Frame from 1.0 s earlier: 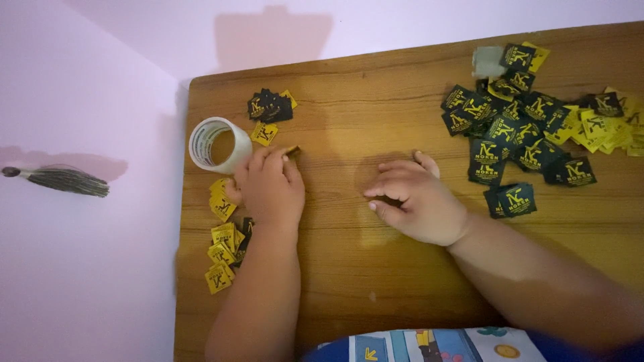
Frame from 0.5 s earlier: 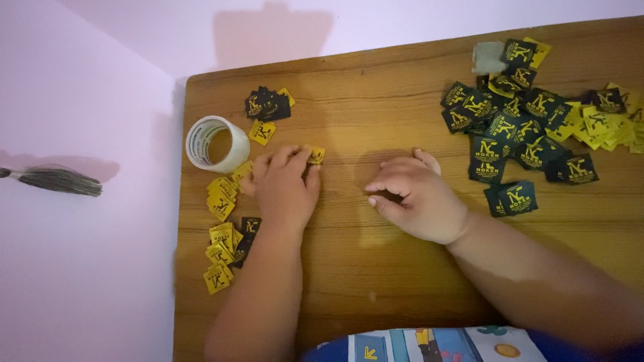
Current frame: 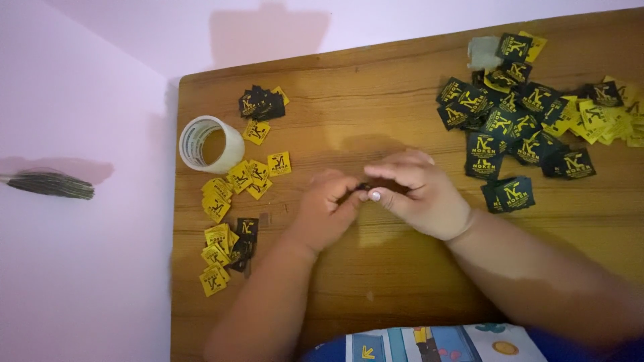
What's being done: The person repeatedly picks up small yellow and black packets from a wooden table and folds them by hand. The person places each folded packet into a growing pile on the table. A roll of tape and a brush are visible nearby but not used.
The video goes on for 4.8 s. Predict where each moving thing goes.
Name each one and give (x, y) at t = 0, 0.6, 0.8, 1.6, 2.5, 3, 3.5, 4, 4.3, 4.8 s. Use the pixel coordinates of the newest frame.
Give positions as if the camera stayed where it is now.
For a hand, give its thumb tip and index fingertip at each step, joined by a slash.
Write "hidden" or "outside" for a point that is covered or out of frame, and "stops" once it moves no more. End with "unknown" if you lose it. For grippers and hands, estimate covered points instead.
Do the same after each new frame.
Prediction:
small black and yellow packet: (363, 187) (369, 200) (362, 196) (372, 192) (369, 191) (368, 191) (372, 196) (364, 193) stops
left hand: (364, 195)/(359, 199) (367, 191)/(363, 200) (352, 184)/(352, 195) (373, 202)/(369, 194) (361, 191)/(363, 188) (363, 196)/(364, 191) (363, 196)/(364, 196) (352, 186)/(356, 192) (372, 197)/(369, 190) (360, 191)/(356, 189)
right hand: (370, 193)/(364, 175) (367, 191)/(368, 196) (370, 188)/(371, 195) (373, 189)/(373, 189) (374, 192)/(373, 184) (370, 194)/(366, 196) (375, 189)/(372, 191) (373, 194)/(376, 190) (371, 200)/(372, 195) (364, 206)/(366, 199)

